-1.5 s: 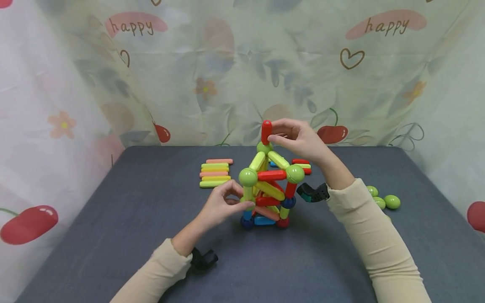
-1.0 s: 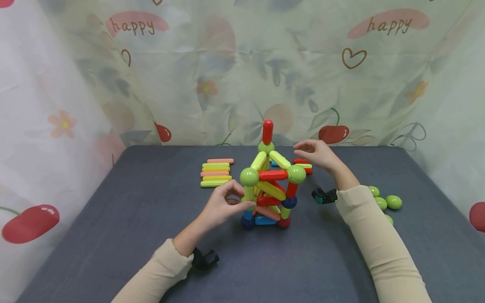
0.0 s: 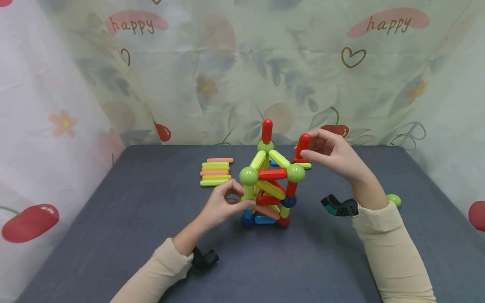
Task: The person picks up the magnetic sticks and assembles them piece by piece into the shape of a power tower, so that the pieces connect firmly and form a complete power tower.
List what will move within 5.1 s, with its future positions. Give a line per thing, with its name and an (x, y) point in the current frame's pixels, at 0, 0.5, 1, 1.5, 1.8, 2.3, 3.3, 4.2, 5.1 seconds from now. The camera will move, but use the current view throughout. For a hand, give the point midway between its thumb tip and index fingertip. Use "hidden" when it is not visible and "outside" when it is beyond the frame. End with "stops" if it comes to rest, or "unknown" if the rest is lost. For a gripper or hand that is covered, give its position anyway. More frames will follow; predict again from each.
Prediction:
short red stick: (302, 146) (300, 158) stops
short lime green stick: (305, 166) hidden hidden hidden (306, 147) (308, 138) (259, 162) (242, 161) (242, 161)
right hand: (299, 151) (298, 161) (298, 157) (301, 170) (303, 150) (304, 139) (260, 164) (346, 160) (364, 183)

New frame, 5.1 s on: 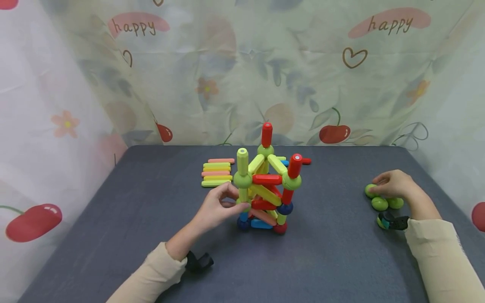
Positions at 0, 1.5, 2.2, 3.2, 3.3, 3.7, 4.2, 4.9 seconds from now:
green ball: (371, 191) (300, 144) stops
green ball: (381, 222) (381, 222) (381, 222) (345, 180) (333, 164) (295, 122) (266, 118) (268, 118)
right hand: (365, 184) (306, 141) (357, 180) (338, 177) (328, 162) (297, 122) (272, 115) (326, 140)

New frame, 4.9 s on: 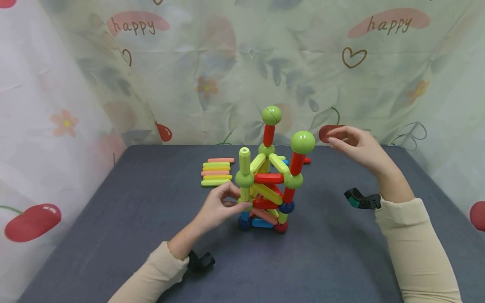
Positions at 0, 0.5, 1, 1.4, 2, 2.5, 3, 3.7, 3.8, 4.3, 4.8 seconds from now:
magnetic stick tower: (267, 192) (267, 192) (267, 192) (267, 192) (275, 192) (280, 192) (287, 193) stops
green ball: (378, 203) (378, 203) (373, 200) (350, 158) (294, 134) (268, 150) (287, 160) stops
long lime green stick: (216, 183) (216, 183) (216, 183) (216, 183) (216, 183) (216, 183) (216, 183) (216, 183) (216, 183) (216, 183) (226, 181)
right hand: (325, 139) (366, 187) (362, 195) (347, 158) (298, 135) (271, 153) (334, 130) (316, 168) stops

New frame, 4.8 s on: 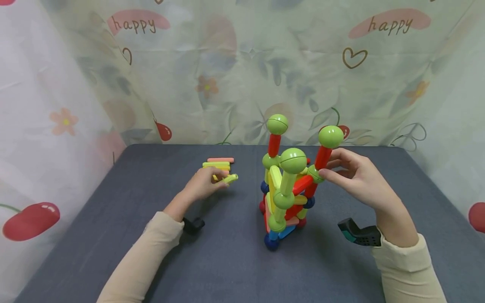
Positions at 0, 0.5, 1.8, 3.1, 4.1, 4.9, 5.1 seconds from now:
long lime green stick: (226, 180) (260, 155) (273, 161) (291, 164) stops
left hand: (230, 181) (258, 157) (274, 162) (256, 175) (256, 185) (221, 185) (227, 179)

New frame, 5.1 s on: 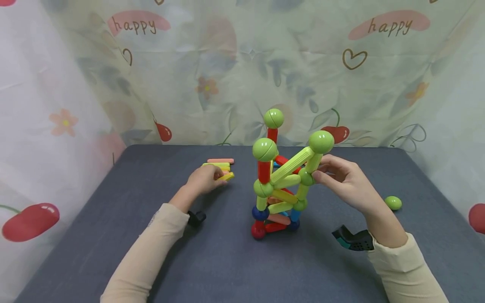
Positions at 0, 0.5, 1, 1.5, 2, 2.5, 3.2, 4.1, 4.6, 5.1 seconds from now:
long yellow stick: (224, 178) (247, 141) (254, 137) hidden hidden hidden (292, 160) stops
left hand: (227, 180) (247, 142) (256, 143) (259, 150) (261, 152) (258, 148) (262, 157) (257, 174) (266, 175) (268, 179)

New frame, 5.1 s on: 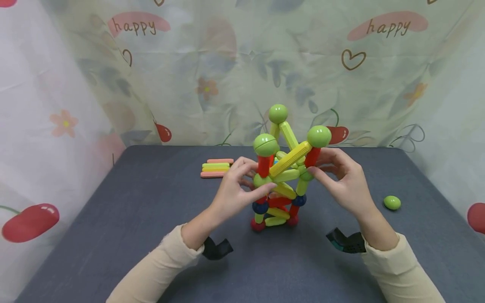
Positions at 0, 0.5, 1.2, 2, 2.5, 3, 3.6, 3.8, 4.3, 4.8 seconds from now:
magnetic stick tower: (283, 180) (284, 181) (284, 181) (284, 181) (284, 181) (284, 181) (282, 181) (274, 181) (250, 181) (242, 178)
long pink stick: (212, 175) (212, 175) (220, 182) (253, 136) (255, 145) hidden hidden hidden (243, 141) (243, 141)
left hand: (268, 179) (229, 167) (222, 185) (255, 142) (264, 149) (262, 151) (266, 181) (258, 178) (228, 164) (217, 157)
right hand: (309, 163) (309, 160) (310, 161) (310, 161) (310, 161) (310, 161) (306, 163) (301, 165) (285, 159) (281, 164)

